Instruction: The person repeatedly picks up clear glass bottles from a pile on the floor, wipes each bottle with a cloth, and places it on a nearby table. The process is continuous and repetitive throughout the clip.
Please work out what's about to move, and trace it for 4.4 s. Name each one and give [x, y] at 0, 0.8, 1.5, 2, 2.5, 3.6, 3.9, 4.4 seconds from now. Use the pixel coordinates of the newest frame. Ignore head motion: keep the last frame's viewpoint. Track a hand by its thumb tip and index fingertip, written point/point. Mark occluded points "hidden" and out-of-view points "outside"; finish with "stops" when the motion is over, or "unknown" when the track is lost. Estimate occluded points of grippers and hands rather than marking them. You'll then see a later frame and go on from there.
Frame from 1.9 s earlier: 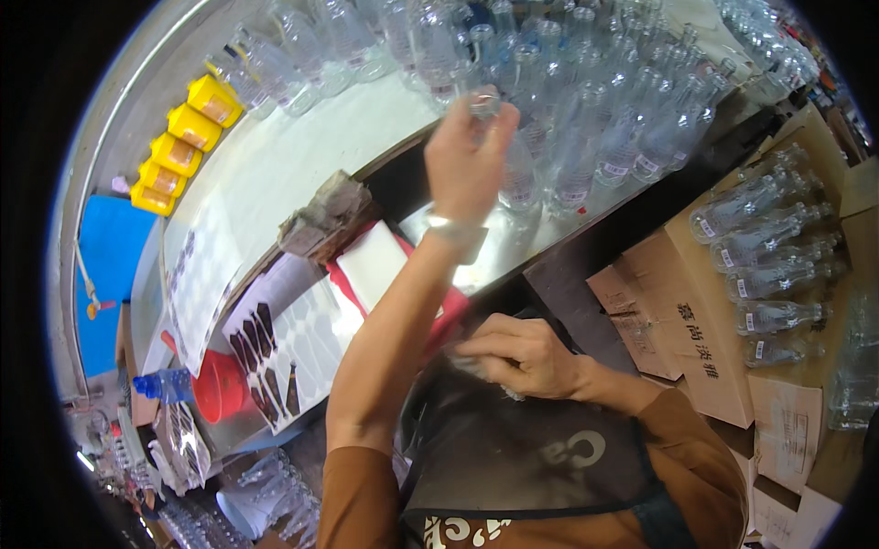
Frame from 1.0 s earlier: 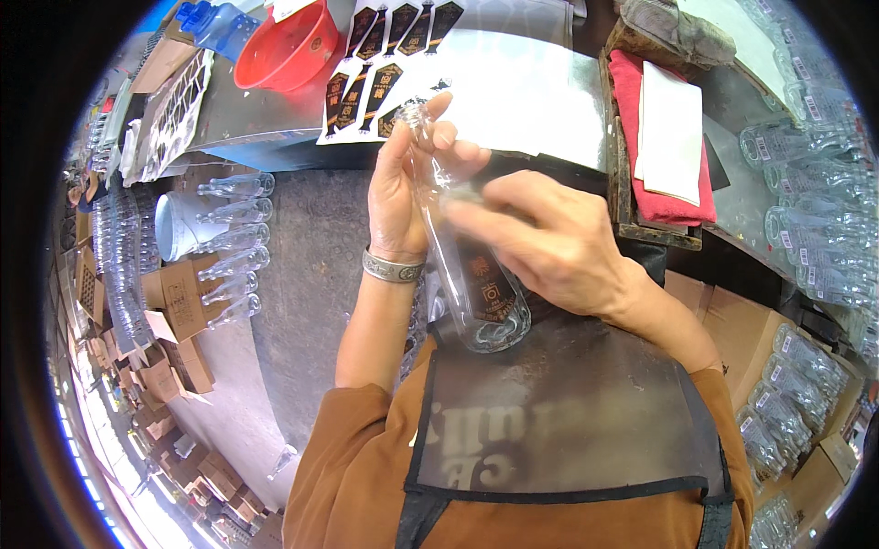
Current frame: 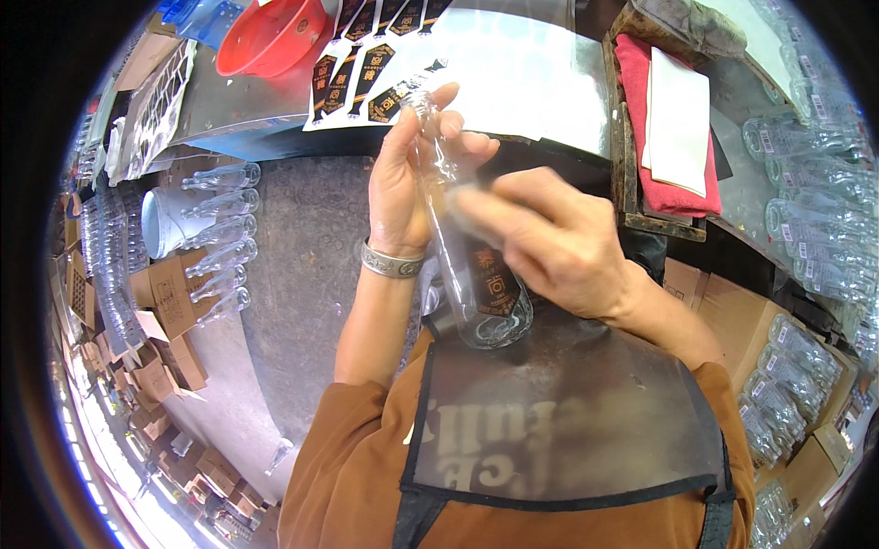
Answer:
grey wiping cloth: [463, 203] [487, 231] [449, 185] [445, 186] [506, 153] [722, 202] [715, 230] [583, 254]
clear glass bottle with black label: [467, 236] [337, 227] [227, 289] stops
left hand: [396, 110]/[454, 86] [269, 184]/[287, 152] [218, 292]/[221, 300] [214, 294]/[214, 306] [177, 106]/[168, 102] unknown
right hand: [507, 228]/[474, 197] [517, 218]/[469, 203] [460, 156]/[429, 157] [463, 168]/[435, 168] [539, 174]/[515, 150] [725, 211]/[730, 187] [726, 227]/[723, 200] [608, 223]/[567, 209]

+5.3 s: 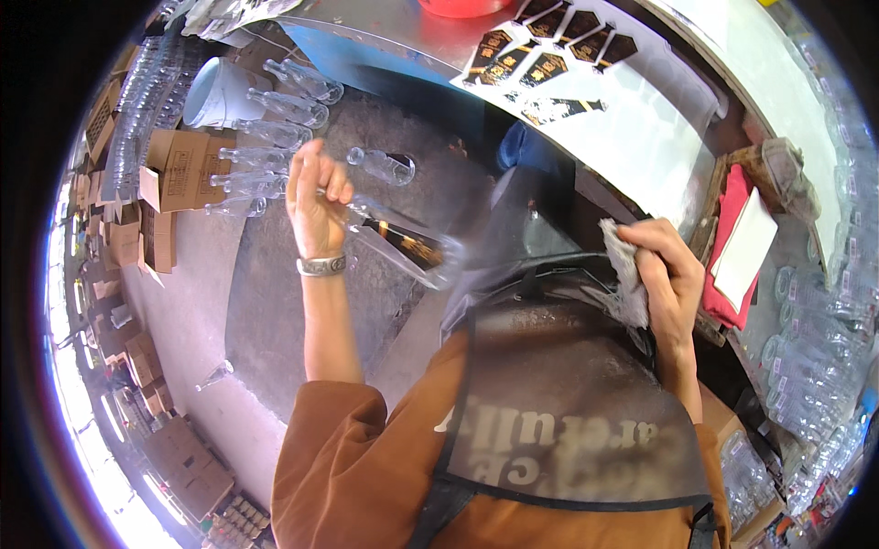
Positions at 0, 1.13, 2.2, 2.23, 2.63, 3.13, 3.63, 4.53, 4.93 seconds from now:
grey wiping cloth: [624, 274] [544, 242] [567, 251] [576, 252] [610, 239] [586, 236] [562, 223] [573, 212] [578, 210]
clear glass bottle with black label: [398, 242] [541, 263] [537, 254] [535, 252] [334, 247] [292, 250] [284, 250] [254, 213] [249, 211]
left hand: [310, 158]/[321, 140] [551, 116]/[564, 124] [530, 113]/[544, 129] [514, 111]/[532, 127] [270, 204]/[274, 204] [269, 242]/[265, 249] [263, 245]/[257, 253] [237, 208]/[232, 223] [254, 195]/[241, 206]
right hand: [643, 253]/[622, 233] [568, 269]/[549, 237] [590, 249]/[574, 220] [595, 247]/[579, 218] [633, 218]/[617, 190] [603, 210]/[583, 189] [579, 196]/[559, 180] [586, 187]/[572, 174] [593, 190]/[578, 177]

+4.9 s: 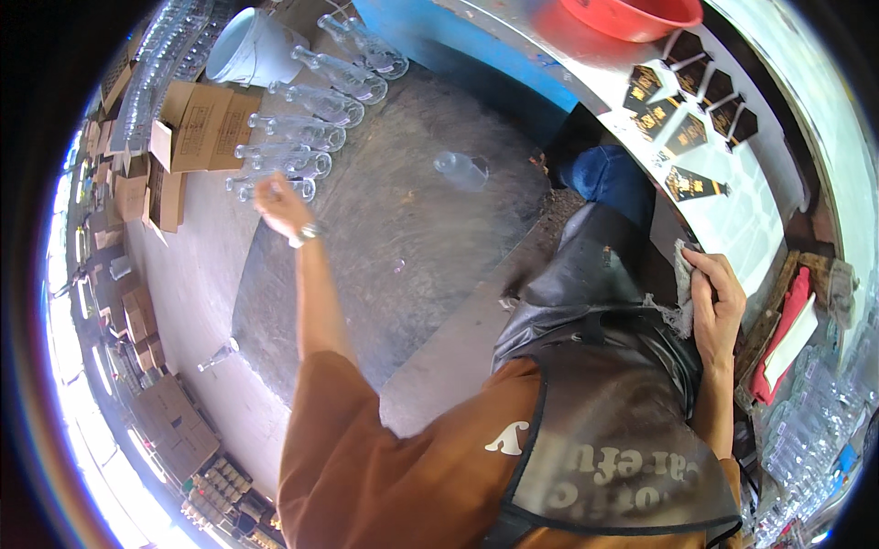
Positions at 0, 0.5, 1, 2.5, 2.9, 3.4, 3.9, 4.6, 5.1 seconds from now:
grey wiping cloth: [683, 288] [699, 326] [673, 325] [663, 333] [669, 334] [654, 357] [656, 386] [693, 324] [687, 279]
clear glass bottle with black label: [461, 169] [459, 178] [635, 333] [640, 345] [640, 344] [637, 343] [623, 321] [290, 247] [249, 216]
left hand: [284, 174]/[266, 185] [424, 149]/[406, 139] [651, 213]/[643, 219] [683, 242]/[668, 245] [684, 244]/[671, 248] [682, 244]/[670, 249] [640, 200]/[639, 210] [266, 228]/[266, 241] [231, 212]/[231, 225]
right hand: [700, 273]/[690, 256] [717, 310]/[710, 295] [679, 342]/[688, 325] [668, 354]/[672, 342] [667, 360]/[672, 347] [661, 374]/[663, 361] [677, 390]/[664, 391] [713, 306]/[701, 294] [707, 258]/[693, 248]

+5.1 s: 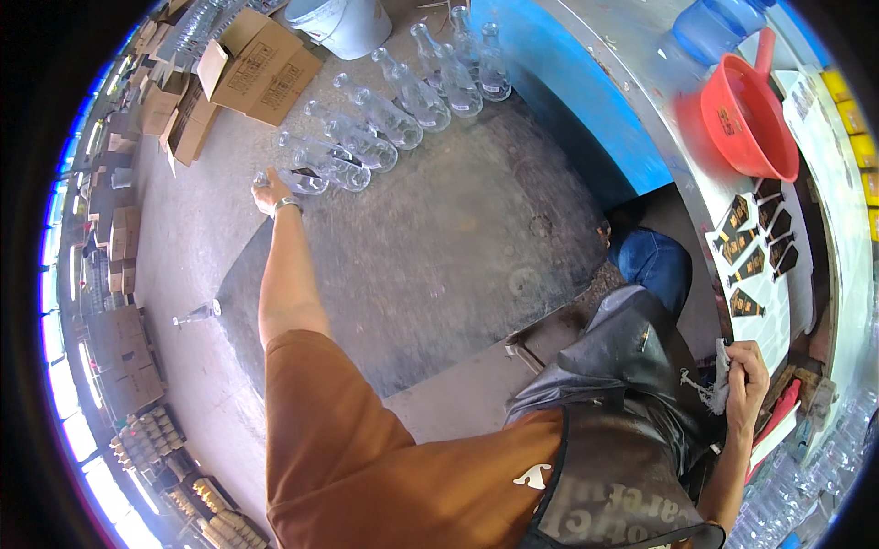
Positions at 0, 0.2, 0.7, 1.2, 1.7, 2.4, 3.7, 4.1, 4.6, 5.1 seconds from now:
grey wiping cloth: [717, 377] [717, 367] [721, 379] [734, 437] [711, 500] [730, 517] [730, 432] [709, 444] [701, 432] [748, 452]
clear glass bottle with black label: hidden hidden hidden hidden [802, 536] [801, 469] [717, 436] [562, 217] [441, 166] hidden
left hand: [272, 167]/[266, 181] [277, 165]/[270, 180] [274, 180]/[264, 188] [446, 48]/[443, 28] [811, 486]/[822, 469] [857, 428]/[854, 421] [763, 357]/[755, 356] [574, 165]/[566, 154] [438, 141]/[412, 137] [860, 252]/[874, 224]
right hand: [737, 363]/[729, 354] [736, 353]/[728, 343] [738, 368]/[731, 357] [733, 452]/[737, 438] [713, 499]/[722, 492] [736, 510]/[745, 504] [723, 443]/[739, 432] [720, 438]/[727, 426] [712, 429]/[717, 415] [740, 460]/[755, 449]

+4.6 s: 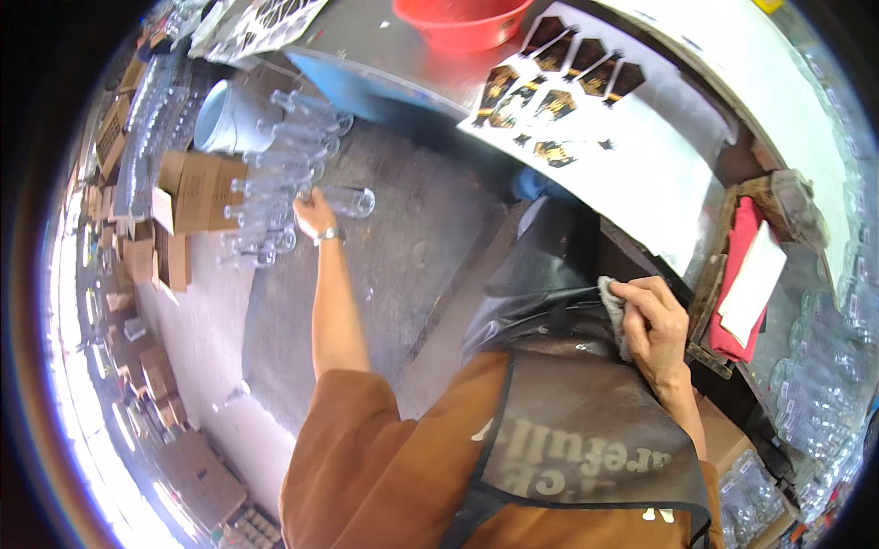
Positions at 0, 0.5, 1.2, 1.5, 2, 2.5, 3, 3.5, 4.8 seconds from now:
grey wiping cloth: [613, 313] [678, 312] [743, 361] [734, 372] [635, 320] [609, 323] [609, 296] [611, 297] [629, 302]
clear glass bottle with black label: hidden hidden hidden hidden [564, 285] [564, 294] [565, 298] [564, 298] [380, 176]
left hand: [318, 187]/[304, 195] outside unknown
right hand: [632, 305]/[618, 284] [683, 328]/[688, 304] [744, 365]/[755, 346] [740, 366]/[750, 346] [652, 314]/[647, 291] [624, 305]/[615, 280] [616, 314]/[616, 289] [620, 311]/[618, 281] [648, 290]/[638, 268]

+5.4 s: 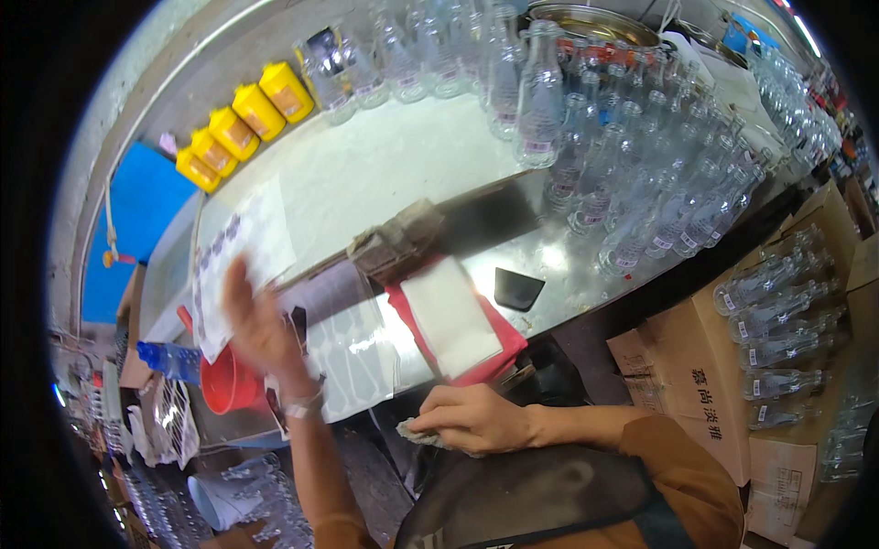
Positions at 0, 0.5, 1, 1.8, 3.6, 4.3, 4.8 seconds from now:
grey wiping cloth: [419, 434] [504, 406] [427, 449] [392, 469] [387, 442] [357, 457] [431, 395]
clear glass bottle with black label: [540, 103] [519, 115] [371, 453] [388, 470] [332, 526] [327, 534] hidden
left hand: [271, 289]/[240, 265] [511, 52]/[498, 54] [280, 419]/[300, 398] [304, 445]/[319, 428] [311, 531]/[314, 535] [313, 548]/outside [260, 209]/[248, 181]
right hand: [442, 431]/[416, 423] [517, 395]/[492, 383] [429, 425]/[402, 431] [388, 456]/[364, 454] [376, 423]/[362, 427] [369, 445]/[351, 444] [452, 385]/[423, 374]

